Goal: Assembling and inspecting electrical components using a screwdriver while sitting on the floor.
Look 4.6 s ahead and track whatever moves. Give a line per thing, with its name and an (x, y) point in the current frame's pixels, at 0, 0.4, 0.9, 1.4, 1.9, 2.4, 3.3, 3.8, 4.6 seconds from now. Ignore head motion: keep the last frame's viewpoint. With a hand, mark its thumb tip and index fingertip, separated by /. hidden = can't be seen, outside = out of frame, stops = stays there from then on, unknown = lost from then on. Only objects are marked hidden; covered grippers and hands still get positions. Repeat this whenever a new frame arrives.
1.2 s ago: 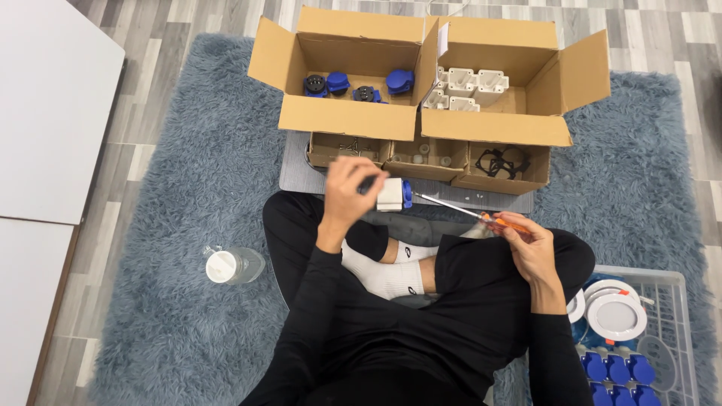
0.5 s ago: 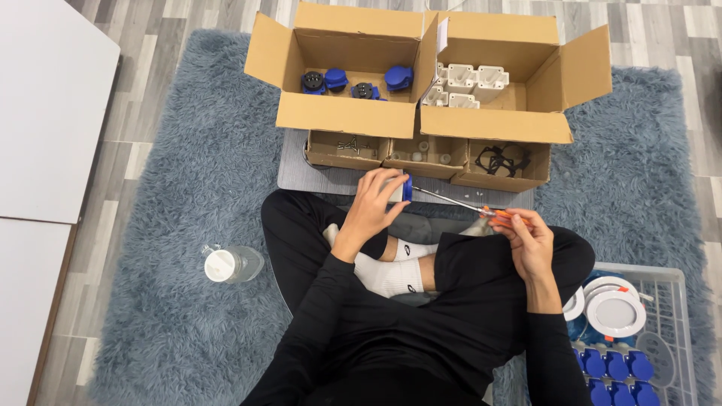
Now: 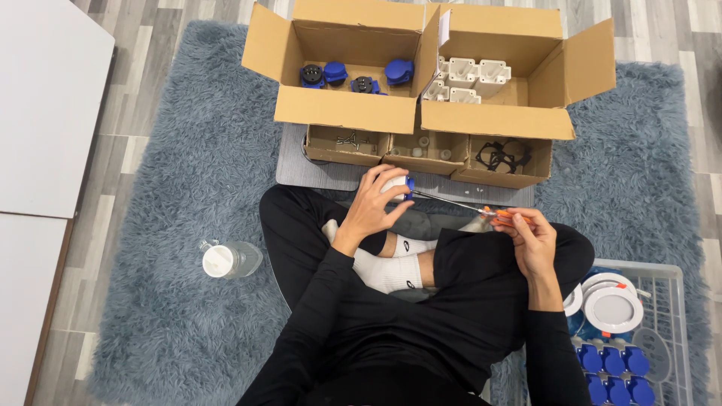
right hand: (519, 215)/(511, 208) (516, 215)/(508, 208) (515, 213)/(506, 207) (501, 216)/(499, 206) (505, 207)/(495, 209) (508, 207)/(496, 205) (503, 218)/(500, 209) stops

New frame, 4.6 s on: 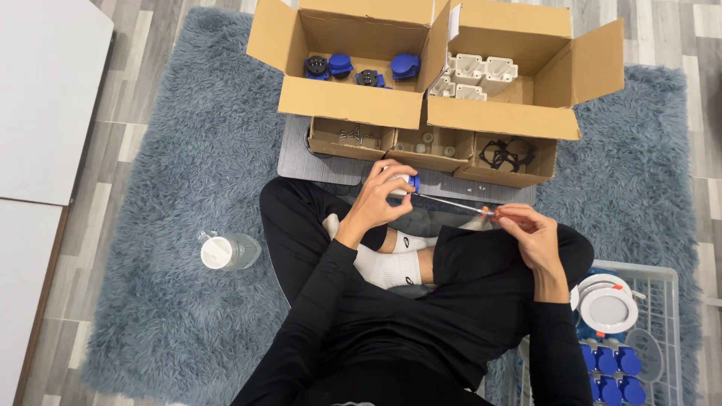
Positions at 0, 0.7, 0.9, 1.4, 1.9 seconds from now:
left hand: (407, 195)/(412, 191) (406, 195)/(411, 188) (407, 195)/(411, 187) (413, 187)/(419, 184) (372, 143)/(372, 143)

